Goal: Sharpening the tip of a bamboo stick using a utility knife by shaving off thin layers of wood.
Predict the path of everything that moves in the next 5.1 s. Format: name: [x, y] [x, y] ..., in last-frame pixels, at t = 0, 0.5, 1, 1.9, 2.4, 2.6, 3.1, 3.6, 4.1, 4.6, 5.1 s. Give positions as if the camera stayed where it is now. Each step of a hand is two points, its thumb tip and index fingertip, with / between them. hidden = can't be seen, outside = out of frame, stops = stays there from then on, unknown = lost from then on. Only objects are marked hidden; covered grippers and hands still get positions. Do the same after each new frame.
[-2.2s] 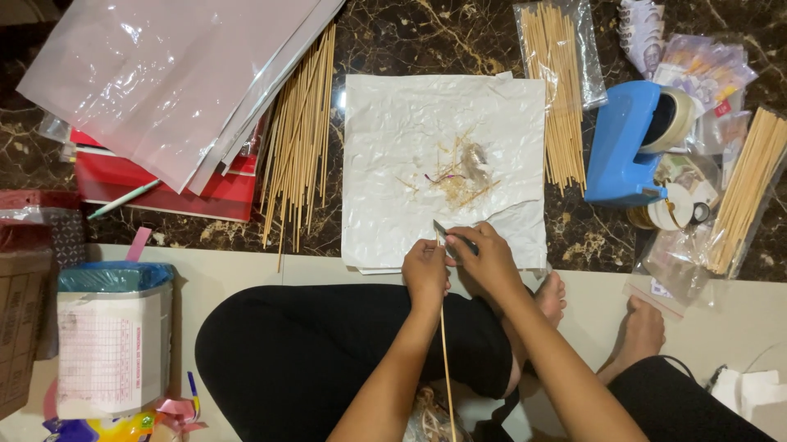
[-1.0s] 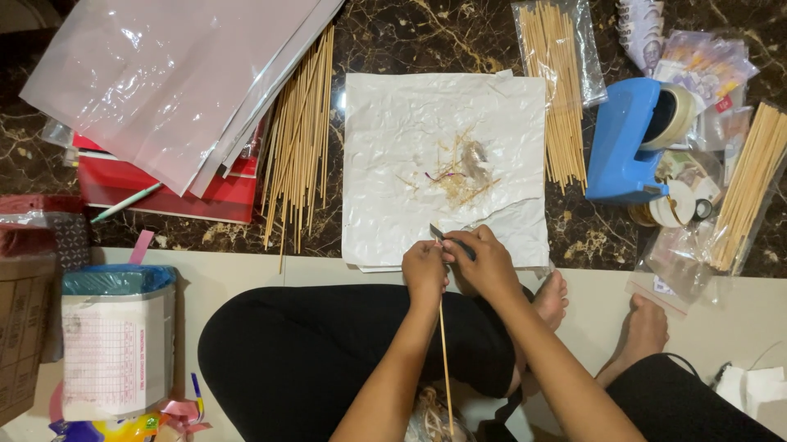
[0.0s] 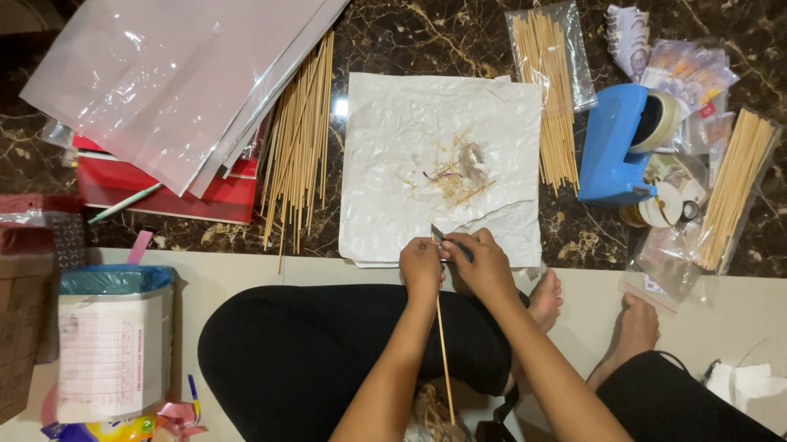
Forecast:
black utility knife: [476, 260] [471, 262] [470, 253] [517, 248] [511, 253] [510, 252] [507, 250] [510, 247] [501, 243] [503, 255] [506, 245]
left hand: [430, 245]/[438, 245] [430, 247]/[437, 247] [432, 250]/[439, 248] [456, 248]/[462, 234] [463, 244]/[467, 239] [464, 246]/[469, 241] [462, 247]/[466, 242] [461, 250]/[470, 243] [454, 244]/[461, 237] [453, 243]/[462, 240] [454, 248]/[464, 246]
right hand: [449, 246]/[447, 240] [444, 246]/[444, 240] [442, 238]/[443, 232] [485, 237]/[495, 241] [493, 221]/[492, 255] [492, 219]/[493, 252] [489, 219]/[490, 254] [494, 214]/[492, 252] [485, 209]/[479, 243] [486, 222]/[484, 258] [485, 211]/[485, 247]

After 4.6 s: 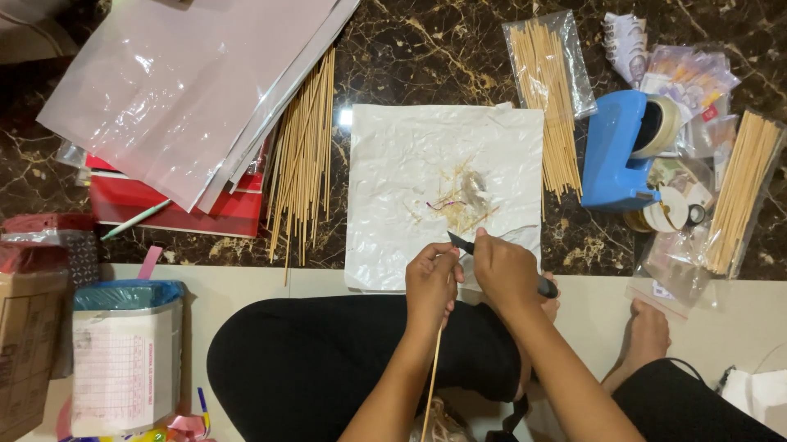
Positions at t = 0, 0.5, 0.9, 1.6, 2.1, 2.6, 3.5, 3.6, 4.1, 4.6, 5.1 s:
black utility knife: [502, 264] [505, 254] [510, 260] [502, 265] [514, 251] [502, 272] [502, 279] [505, 276] [501, 263] [501, 262] [509, 262]
left hand: [451, 253]/[460, 250] [452, 258]/[462, 256] [453, 258]/[462, 252] [451, 260]/[463, 256] [460, 262]/[470, 257] [461, 261]/[471, 256] [459, 257]/[470, 252] [460, 258]/[469, 252] [467, 266]/[472, 262] [466, 268]/[469, 266] [474, 271]/[472, 263]
right hand: [484, 231]/[483, 267] [482, 220]/[484, 256] [496, 225]/[490, 259] [482, 232]/[483, 272] [494, 215]/[494, 252] [481, 223]/[474, 262] [487, 225]/[482, 259] [498, 219]/[483, 253] [474, 242]/[472, 238] [466, 244]/[472, 232] [477, 245]/[482, 237]

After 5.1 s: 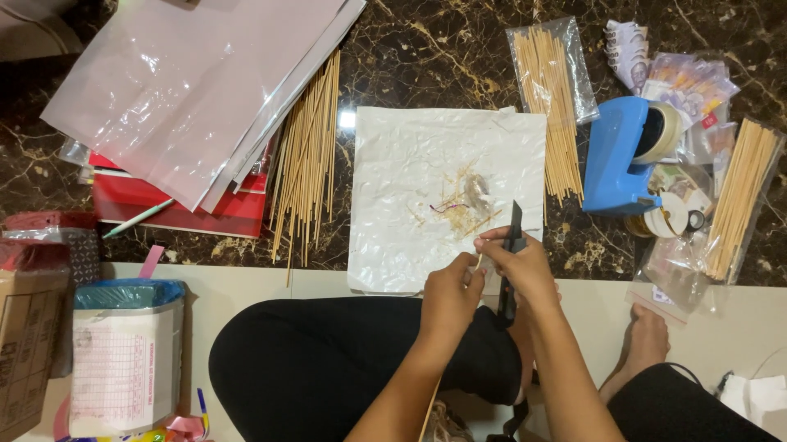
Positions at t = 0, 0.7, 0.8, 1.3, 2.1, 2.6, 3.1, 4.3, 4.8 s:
black utility knife: [510, 263] [517, 262] [517, 261] [525, 260] [521, 267] [512, 265] [514, 251] [494, 259] [499, 277]
left hand: [476, 272]/[474, 264] [483, 267]/[484, 263] [483, 267]/[483, 264] [475, 259]/[481, 264] [472, 269]/[476, 270] [469, 269]/[474, 274] [464, 269]/[470, 271] [445, 261]/[454, 262] [450, 265]/[455, 266]
right hand: [479, 247]/[484, 238] [480, 239]/[485, 232] [484, 240]/[490, 231] [510, 224]/[510, 243] [481, 239]/[499, 264] [479, 237]/[490, 261] [483, 236]/[488, 232] [468, 248]/[472, 253] [468, 269]/[473, 265]

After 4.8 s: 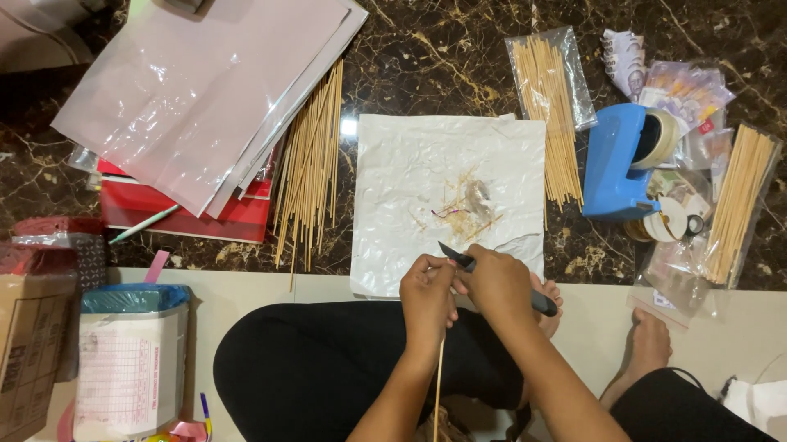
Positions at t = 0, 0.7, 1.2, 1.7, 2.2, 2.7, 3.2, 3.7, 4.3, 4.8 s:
black utility knife: [497, 279] [496, 262] [498, 272] [511, 264] [510, 268] [503, 268] [495, 269] [512, 267] [502, 274] [508, 268]
left hand: [448, 267]/[453, 267] [452, 270]/[457, 269] [453, 262]/[462, 260] [469, 270]/[473, 268] [461, 266]/[467, 251] [460, 268]/[465, 254] [453, 264]/[459, 255] [452, 262]/[457, 250] [457, 263]/[462, 255] [455, 261]/[463, 249]
right hand: [466, 271]/[471, 267] [468, 252]/[471, 246] [471, 247]/[475, 265] [480, 241]/[481, 241] [477, 240]/[491, 264] [471, 239]/[482, 258] [466, 254]/[472, 252] [485, 249]/[490, 251] [474, 262]/[479, 253] [479, 250]/[484, 270]

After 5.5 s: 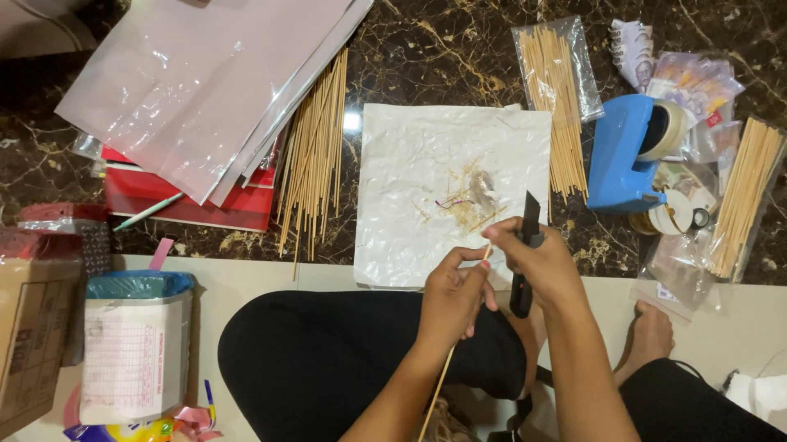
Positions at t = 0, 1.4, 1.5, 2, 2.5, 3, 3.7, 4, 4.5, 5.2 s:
thin bamboo stick: [453, 346] [499, 339] [500, 344] [450, 345] [447, 352] [447, 352] [443, 349] [441, 347] [451, 349] [447, 351]
black utility knife: [525, 254] [548, 248] [539, 248] [522, 250] [518, 264] [515, 263] [505, 255] [497, 250] [503, 239] [503, 267]
left hand: [480, 264]/[488, 255] [487, 313]/[495, 300] [499, 291]/[491, 265] [464, 276]/[467, 272] [466, 269]/[474, 250] [464, 268]/[473, 255] [453, 261]/[459, 247] [449, 259]/[455, 246] [457, 269]/[463, 259] [451, 262]/[461, 250]
right hand: [492, 234]/[492, 236] [525, 217]/[527, 202] [509, 223]/[512, 204] [497, 221]/[495, 226] [483, 239]/[497, 254] [482, 232]/[497, 256] [477, 247]/[477, 238] [470, 230]/[474, 246] [472, 219]/[478, 228] [471, 255]/[479, 251]

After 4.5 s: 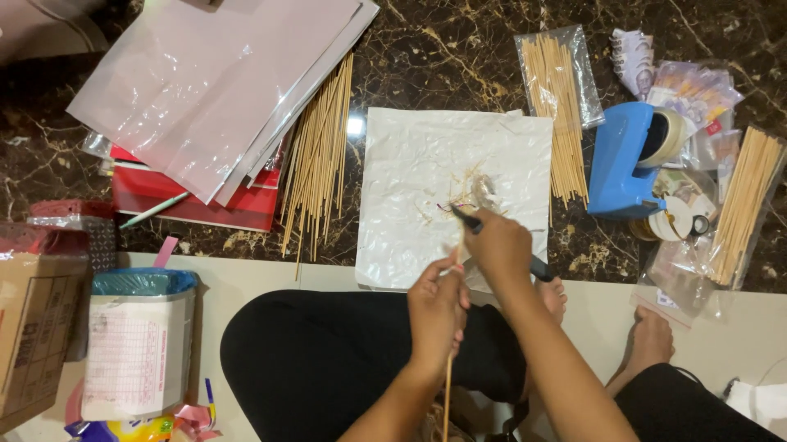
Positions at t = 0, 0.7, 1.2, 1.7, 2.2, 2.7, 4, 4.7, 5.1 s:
black utility knife: [502, 244] [501, 271] [515, 259] [507, 275] [511, 273] [517, 260] [521, 274] [517, 275] [509, 268]
right hand: [471, 224]/[477, 234] [471, 260]/[478, 256] [482, 239]/[490, 241] [478, 263]/[481, 253] [477, 259]/[484, 257] [484, 242]/[495, 251] [487, 256]/[497, 265] [489, 265]/[486, 257] [484, 263]/[482, 253]

